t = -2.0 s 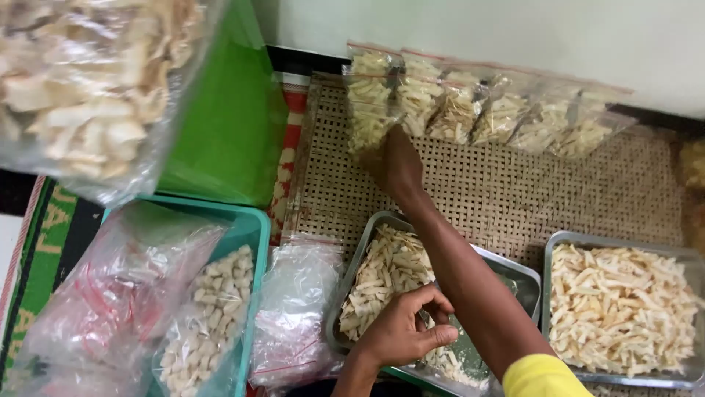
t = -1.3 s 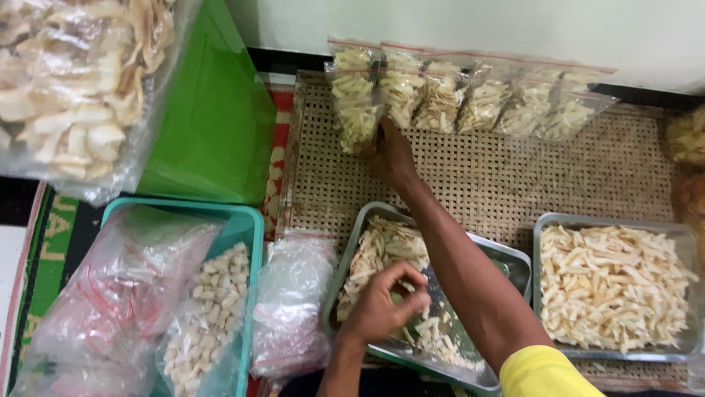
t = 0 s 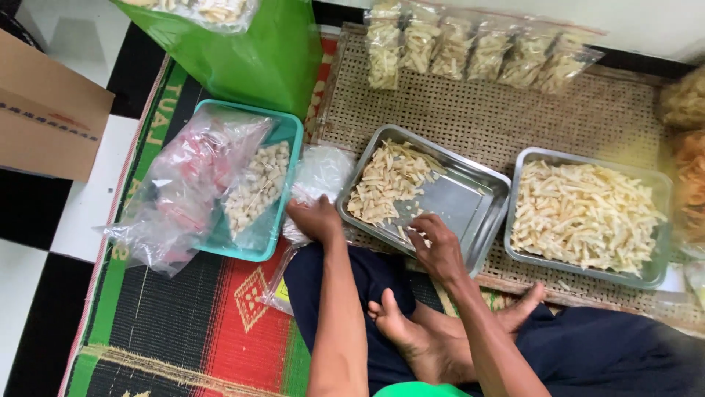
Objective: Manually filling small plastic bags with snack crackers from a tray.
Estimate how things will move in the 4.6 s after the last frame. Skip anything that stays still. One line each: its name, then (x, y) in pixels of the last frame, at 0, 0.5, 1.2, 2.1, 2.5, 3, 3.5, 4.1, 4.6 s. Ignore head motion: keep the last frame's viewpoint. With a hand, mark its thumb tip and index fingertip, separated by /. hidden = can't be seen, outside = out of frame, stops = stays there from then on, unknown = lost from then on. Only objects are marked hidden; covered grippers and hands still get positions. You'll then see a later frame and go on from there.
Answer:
small clear zip bag: hidden (308, 216) (290, 197) (411, 200) (440, 238) (447, 252) (451, 247) (441, 244) (447, 246)
left hand: (323, 196)/(294, 200) (304, 203)/(309, 208) (297, 206)/(287, 203) (416, 226)/(377, 214) (453, 243)/(440, 238) (441, 245)/(437, 255) (458, 262)/(460, 216) (427, 238)/(441, 219) (433, 238)/(449, 220)
right hand: (410, 232)/(408, 227) (486, 260)/(486, 256) (476, 267)/(476, 262) (440, 230)/(433, 221) (441, 239)/(446, 248) (455, 240)/(455, 244) (454, 243)/(459, 247) (457, 244)/(448, 243) (454, 258)/(462, 259)

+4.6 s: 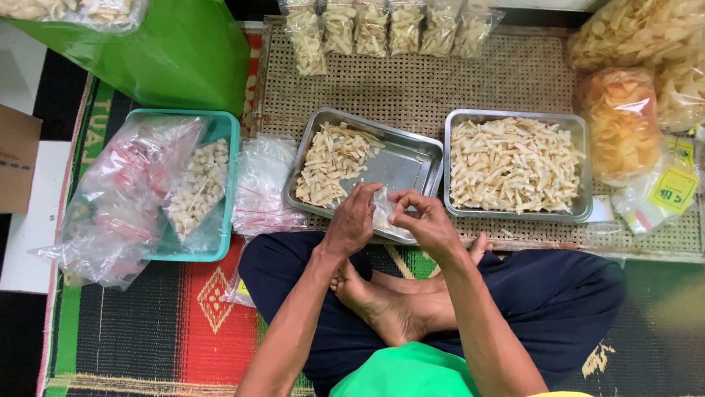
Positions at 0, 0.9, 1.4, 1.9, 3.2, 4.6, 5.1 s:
small clear zip bag: (383, 211) (372, 207) (331, 194) (332, 192) (314, 190) (340, 202) (338, 204)
left hand: (371, 206)/(381, 186) (381, 218)/(371, 177) (353, 205)/(320, 174) (344, 200)/(321, 166) (336, 191)/(295, 169) (358, 208)/(331, 185) (355, 208)/(329, 184)
right hand: (390, 220)/(397, 220) (368, 203)/(375, 210) (343, 187)/(347, 182) (340, 189)/(337, 185) (354, 195)/(351, 189) (365, 215)/(382, 198) (384, 206)/(380, 201)

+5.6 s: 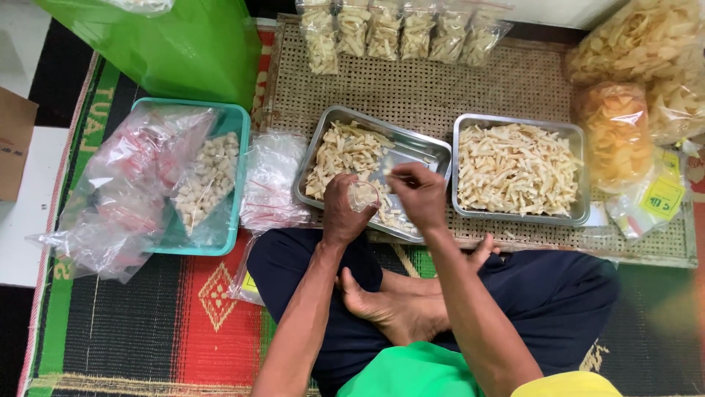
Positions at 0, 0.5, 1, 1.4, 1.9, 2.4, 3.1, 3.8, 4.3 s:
small clear zip bag: (363, 196) (354, 196) (349, 191) (351, 191) (361, 195) (354, 198) (352, 192) (356, 194) (359, 197)
right hand: (387, 182)/(390, 171) (366, 203)/(353, 195) (373, 198)/(378, 174) (379, 199)/(378, 194) (379, 180)/(381, 167) (361, 197)/(355, 189) (360, 205)/(366, 195) (402, 197)/(404, 190) (370, 197)/(366, 192)

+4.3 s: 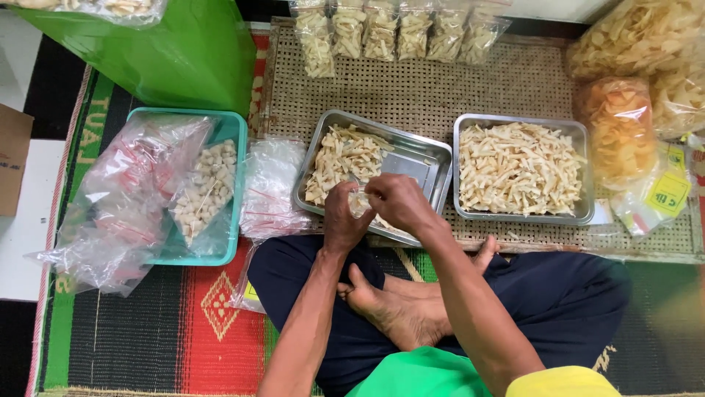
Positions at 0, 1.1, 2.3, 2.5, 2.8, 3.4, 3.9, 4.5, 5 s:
small clear zip bag: (359, 202) (355, 197) (355, 201) (353, 201) (355, 200) (359, 200) (349, 196) (332, 194) (353, 200)
left hand: (375, 206)/(357, 185) (371, 200)/(350, 186) (371, 203)/(355, 184) (371, 201)/(353, 187) (372, 202)/(354, 186) (376, 207)/(357, 184) (363, 195)/(344, 180) (349, 191)/(325, 181) (362, 205)/(346, 181)
right hand: (371, 202)/(366, 197) (387, 210)/(390, 204) (357, 185)/(361, 177) (352, 187)/(354, 182) (362, 189)/(364, 185) (371, 196)/(372, 192) (380, 189)/(389, 193) (358, 207)/(368, 194) (392, 202)/(397, 191)

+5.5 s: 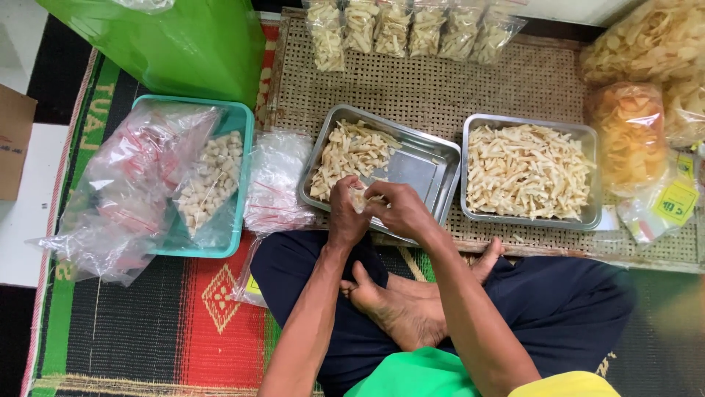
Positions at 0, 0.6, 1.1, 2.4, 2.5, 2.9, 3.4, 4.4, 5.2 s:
small clear zip bag: (358, 198) (358, 196) (361, 195) (363, 196) (361, 197) (317, 186) (347, 191) (358, 195) (365, 178)
left hand: (370, 205)/(356, 178) (368, 201)/(356, 179) (367, 202)/(354, 179) (381, 205)/(353, 172) (375, 197)/(360, 181) (337, 174)/(319, 170) (364, 189)/(341, 171) (374, 195)/(359, 178) (352, 196)/(331, 172)
right hand: (368, 209)/(365, 200) (366, 198)/(359, 179) (370, 209)/(360, 179) (370, 192)/(368, 188) (368, 192)/(366, 189) (388, 211)/(398, 196) (376, 204)/(378, 204) (366, 195)/(366, 186) (387, 168)/(388, 161)

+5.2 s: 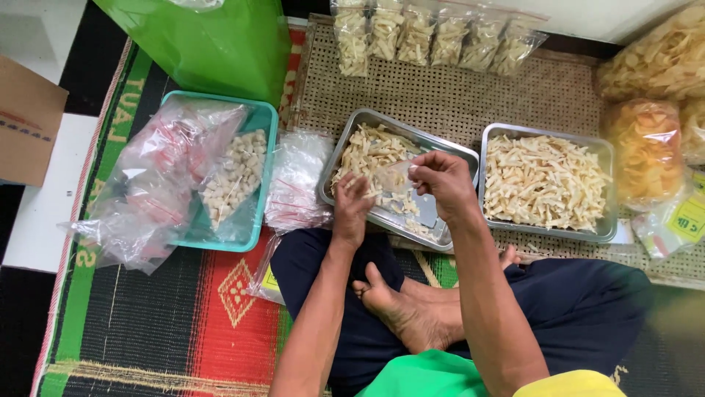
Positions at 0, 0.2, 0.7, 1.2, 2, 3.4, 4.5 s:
small clear zip bag: (388, 180) (386, 183) (324, 184) (337, 179) (371, 186) (418, 218) (453, 226)
small heap of pale cracker sticks: (372, 152) (372, 152) (375, 156) (424, 173) (428, 185) stops
left hand: (373, 197)/(352, 173) (374, 186)/(372, 173) (311, 182)/(317, 171) (325, 176)/(329, 168) (355, 178)/(356, 176) (390, 202)/(385, 191) (432, 188)/(444, 204)
right hand: (412, 171)/(413, 163) (402, 173)/(406, 167) (349, 194)/(343, 178) (390, 203)/(391, 179) (423, 190)/(425, 180) (453, 258)/(450, 242) (475, 256)/(475, 256)

